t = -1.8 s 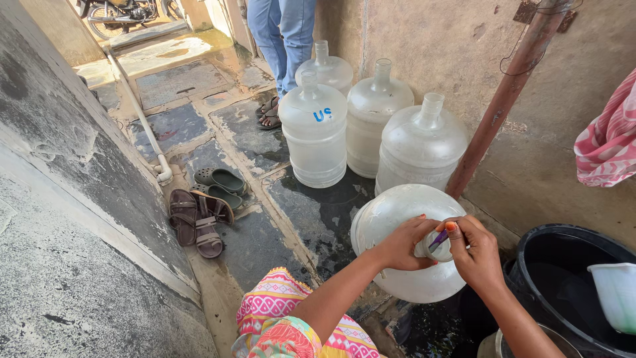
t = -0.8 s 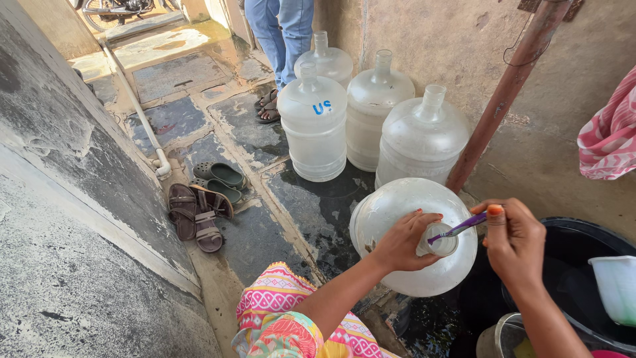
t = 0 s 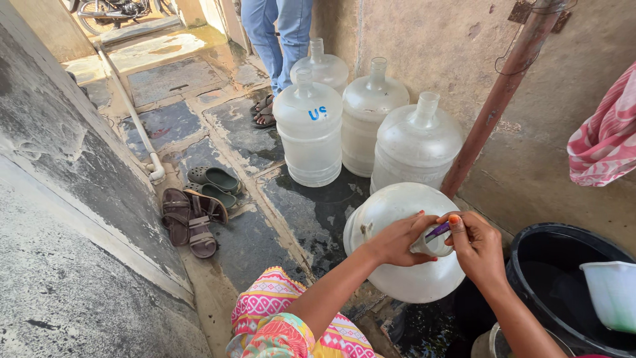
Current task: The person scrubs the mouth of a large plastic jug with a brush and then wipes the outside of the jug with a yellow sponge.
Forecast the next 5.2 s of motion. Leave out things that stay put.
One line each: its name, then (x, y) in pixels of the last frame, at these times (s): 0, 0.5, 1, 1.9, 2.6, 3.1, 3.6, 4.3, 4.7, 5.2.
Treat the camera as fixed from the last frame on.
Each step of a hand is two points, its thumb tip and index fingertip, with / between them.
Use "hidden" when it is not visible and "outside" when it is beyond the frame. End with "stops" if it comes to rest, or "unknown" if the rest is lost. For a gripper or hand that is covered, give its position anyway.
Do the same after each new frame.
purple and teal toothbrush: (439, 231) (471, 229) (435, 231) (439, 230) (437, 232) (433, 228) (429, 229) (448, 226) (439, 231) (436, 226)
left hand: (435, 261)/(441, 219) (431, 260)/(438, 223) (427, 258)/(432, 221) (427, 258)/(433, 222) (437, 266)/(437, 214) (436, 263)/(431, 218) (429, 248)/(428, 213) (435, 254)/(434, 216) (437, 255)/(436, 218) (431, 245)/(421, 209)
right hand: (451, 218)/(441, 221) (512, 205)/(492, 213) (452, 217)/(441, 223) (460, 213)/(443, 222) (454, 218)/(441, 222) (440, 221)/(434, 222) (445, 221)/(432, 224) (474, 208)/(462, 216) (453, 217)/(445, 222) (455, 213)/(447, 218)

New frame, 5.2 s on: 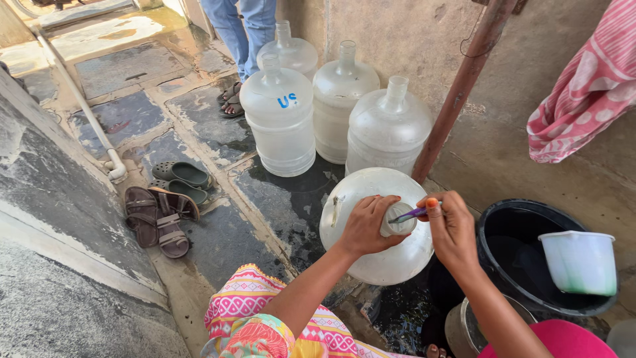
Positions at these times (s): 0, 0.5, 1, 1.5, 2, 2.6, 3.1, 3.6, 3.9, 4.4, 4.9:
purple and teal toothbrush: (411, 214) (410, 216) (430, 211) (428, 213) (416, 219) (414, 216) (415, 217) (414, 218) (416, 217) (445, 213) (420, 215)
left hand: (408, 233)/(397, 198) (407, 231)/(397, 198) (403, 234)/(397, 198) (410, 236)/(401, 200) (410, 234)/(402, 200) (411, 237)/(405, 202) (413, 237)/(407, 205) (414, 238)/(407, 203) (420, 241)/(408, 199) (417, 243)/(406, 204) (417, 245)/(409, 207)
right hand: (429, 201)/(422, 206) (416, 210)/(417, 209) (450, 202)/(447, 201) (447, 207)/(441, 203) (423, 214)/(419, 210) (423, 211)/(417, 208) (422, 210)/(417, 209) (422, 210)/(417, 209) (421, 210)/(417, 209) (468, 198)/(460, 196) (430, 205)/(426, 201)

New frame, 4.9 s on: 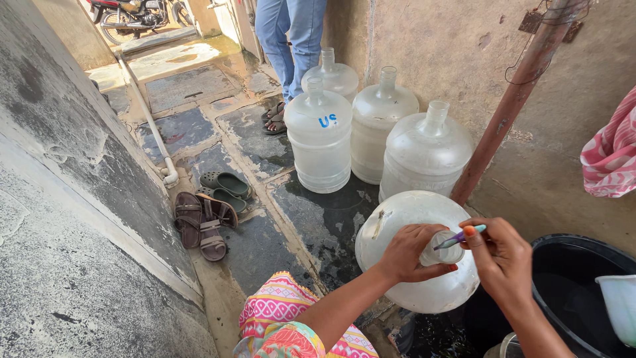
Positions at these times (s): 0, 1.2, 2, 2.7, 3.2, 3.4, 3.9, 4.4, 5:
left hand: (453, 270)/(446, 230) (469, 259)/(474, 254) (460, 254)/(466, 241) (468, 272)/(451, 233) (448, 277)/(456, 237) (451, 271)/(446, 234) (444, 275)/(453, 237) (445, 266)/(458, 236) (446, 271)/(459, 238)
right hand: (468, 230)/(465, 225) outside/(615, 169) (449, 252)/(458, 232) (467, 233)/(464, 230) (460, 240)/(461, 232) (485, 227)/(481, 221) (478, 225)/(474, 223) (462, 228)/(460, 227) (478, 227)/(476, 226)

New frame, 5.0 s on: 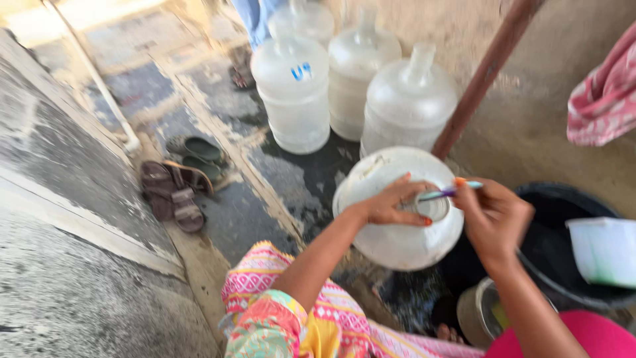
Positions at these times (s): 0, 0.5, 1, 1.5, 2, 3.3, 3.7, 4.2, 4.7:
large translucent plastic jug: (399, 208) (399, 214) (391, 202) (395, 193) (405, 207) (365, 211) (393, 213) stops
purple and teal toothbrush: (447, 192) (444, 194) (428, 188) (430, 198) (439, 212) (401, 187) (431, 196) (429, 197) (456, 186)
left hand: (428, 228)/(440, 193) (428, 229)/(440, 196) (431, 201)/(437, 184) (431, 201)/(434, 194) (441, 218)/(443, 211) (411, 202)/(415, 175) (442, 221)/(422, 186) (425, 227)/(428, 189) (421, 223)/(426, 185)
right hand: (463, 182)/(461, 180) (454, 187)/(461, 183) (434, 188)/(435, 174) (463, 218)/(473, 183) (474, 233)/(485, 170) (412, 184)/(411, 176) (437, 189)/(439, 187) (440, 190)/(438, 187) (488, 173)/(483, 168)

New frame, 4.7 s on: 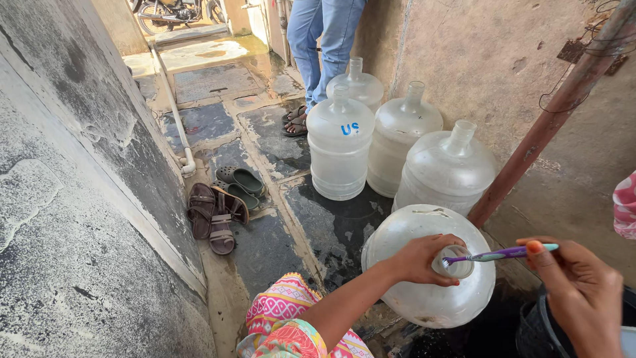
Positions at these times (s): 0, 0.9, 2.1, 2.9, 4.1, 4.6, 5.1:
large translucent plastic jug: (429, 266) (431, 266) (439, 262) (432, 256) (442, 260) (436, 264) (434, 271)
purple and teal toothbrush: (497, 255) (468, 260) (511, 259) (472, 256) (491, 259) (471, 264) (475, 261)
left hand: (457, 286)/(465, 249) (461, 289)/(467, 253) (469, 292)/(473, 257) (459, 257)/(473, 251) (456, 259)/(470, 253) (464, 293)/(469, 252) (464, 300)/(473, 254)
right hand: (530, 247)/(525, 242) (481, 256)/(477, 251) (548, 252)/(539, 255) (479, 244)/(485, 253) (516, 250)/(509, 250) (476, 249)/(474, 252) (461, 265)/(462, 260)

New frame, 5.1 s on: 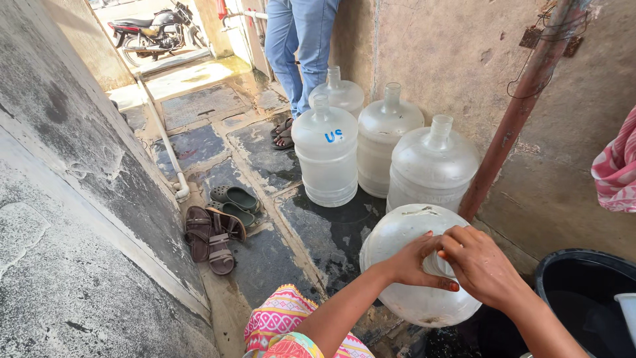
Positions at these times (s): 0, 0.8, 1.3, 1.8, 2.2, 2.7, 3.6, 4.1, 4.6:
large translucent plastic jug: (422, 266) (425, 261) (427, 252) stops
purple and teal toothbrush: (456, 251) (463, 246) (465, 249) (451, 255) (455, 247) (452, 255) (471, 247) (464, 258) (462, 257)
left hand: (452, 291)/(458, 245) (456, 284)/(459, 246) (456, 288)/(463, 248) (453, 294)/(450, 239) (443, 276)/(448, 233) (438, 280)/(452, 241) (427, 274)/(449, 241) stops
right hand: (443, 256)/(444, 251) (478, 233)/(471, 235) (473, 232)/(471, 241) (451, 251)/(458, 246) (468, 233)/(461, 240) (459, 243)/(460, 244) (494, 242)/(492, 240) (480, 254)/(477, 253) (478, 261)/(481, 260)

